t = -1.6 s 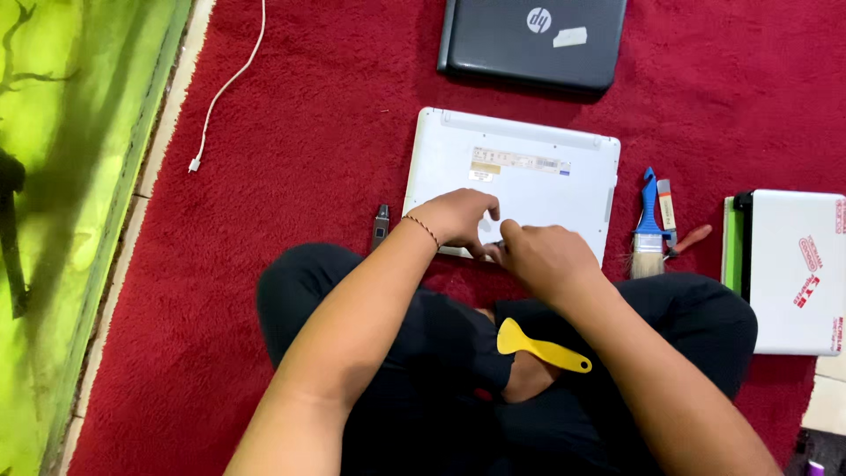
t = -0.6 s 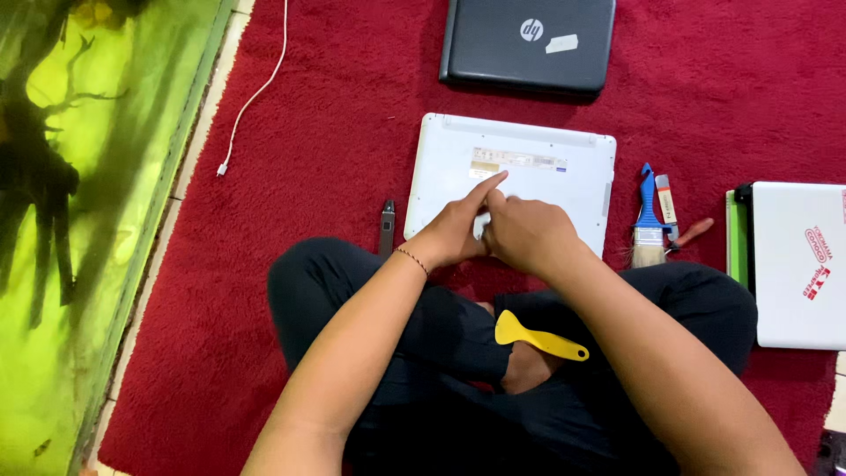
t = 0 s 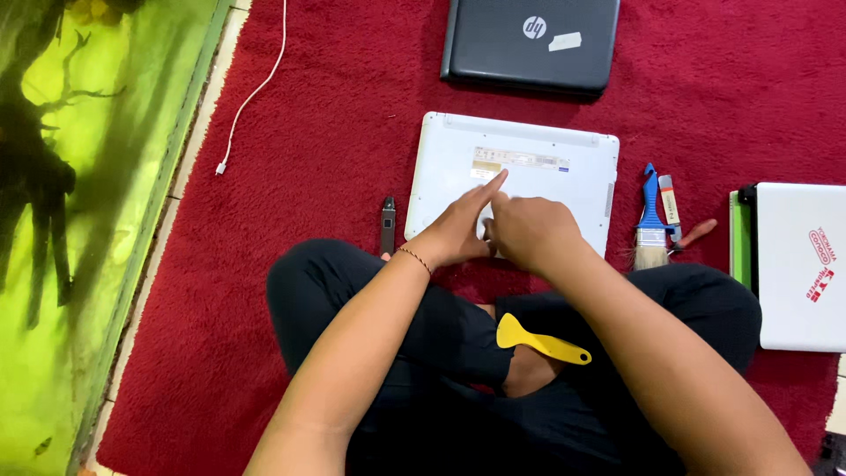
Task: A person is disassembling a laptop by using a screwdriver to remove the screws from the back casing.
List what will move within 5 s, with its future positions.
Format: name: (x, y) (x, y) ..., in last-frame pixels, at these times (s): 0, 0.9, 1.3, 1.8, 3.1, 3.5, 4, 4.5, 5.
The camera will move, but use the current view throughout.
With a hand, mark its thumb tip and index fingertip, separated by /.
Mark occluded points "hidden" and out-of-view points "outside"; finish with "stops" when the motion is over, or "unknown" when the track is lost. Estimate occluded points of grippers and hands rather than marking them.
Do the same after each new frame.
black and silver screwdriver: (492, 235) (492, 232) (496, 226) (496, 234) (570, 219) (565, 221) (563, 217) (460, 215) (441, 216)
left hand: (491, 251)/(508, 170) (471, 230)/(489, 179) (389, 144)/(390, 128) (392, 118)/(392, 122) (489, 203)/(496, 200) (489, 204)/(494, 202) (489, 212)/(495, 210) (401, 227)/(400, 217) (408, 233)/(407, 218)
right hand: (492, 226)/(508, 217) (494, 222)/(517, 222) (488, 238)/(502, 215) (481, 238)/(510, 230) (579, 219)/(596, 220) (569, 225)/(586, 220) (572, 219)/(586, 211) (460, 220)/(473, 208) (439, 219)/(451, 210)

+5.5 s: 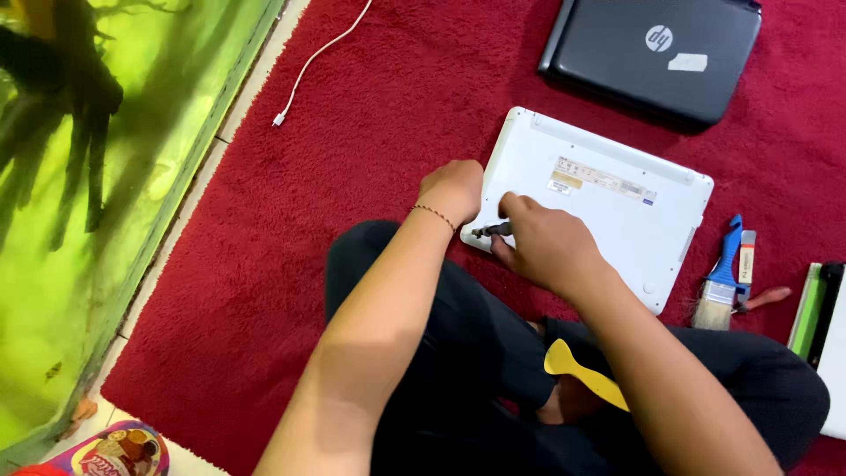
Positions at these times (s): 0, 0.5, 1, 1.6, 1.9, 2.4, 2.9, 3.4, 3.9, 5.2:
black and silver screwdriver: (501, 229) (503, 267) (490, 263) (480, 260) (484, 265) (486, 254) (488, 261) (494, 269) (503, 259) (522, 253)
left hand: (469, 199)/(470, 192) (481, 245)/(488, 198) (513, 183)/(516, 180) (496, 247)/(504, 150) (497, 246)/(508, 147) (518, 166)/(511, 176) (486, 241)/(511, 170) (469, 234)/(503, 198) (471, 231)/(486, 220) (460, 221)/(468, 217)
right hand: (495, 240)/(509, 220) (477, 229)/(489, 202) (501, 220)/(503, 201) (487, 226)/(506, 211) (486, 219)/(509, 210) (478, 220)/(501, 203) (483, 223)/(508, 214) (492, 227)/(498, 195) (487, 227)/(498, 205) (499, 231)/(504, 217)

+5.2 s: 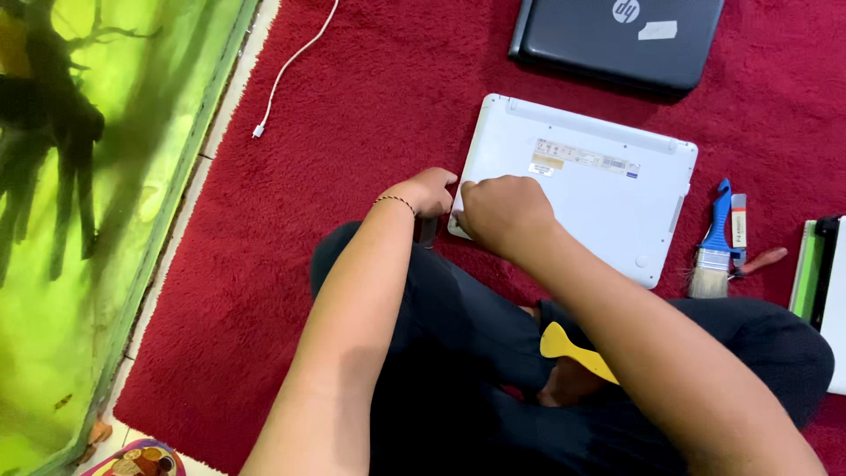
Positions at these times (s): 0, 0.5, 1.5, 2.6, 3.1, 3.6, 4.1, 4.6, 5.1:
white ASUS laptop: (572, 190) (572, 190) (572, 190) (571, 188) (665, 122) (578, 139) (563, 154) (576, 178) (571, 174)
black and silver screwdriver: (461, 219) (475, 201) (655, 171) outside stops
left hand: (444, 210)/(453, 206) (446, 208)/(456, 203) (455, 204)/(457, 181) (487, 155)/(457, 160) (567, 113)/(542, 75) (529, 123)/(521, 107) (477, 122)/(504, 126) (485, 138)/(481, 158) (473, 151)/(463, 146)
right hand: (478, 214)/(482, 201) (465, 228)/(480, 206) (622, 186)/(636, 185) (653, 212)/(668, 226) (701, 267)/(821, 244) (566, 305)/(555, 260) (806, 104)/(752, 99) (649, 203)/(664, 214) (646, 199)/(661, 208)

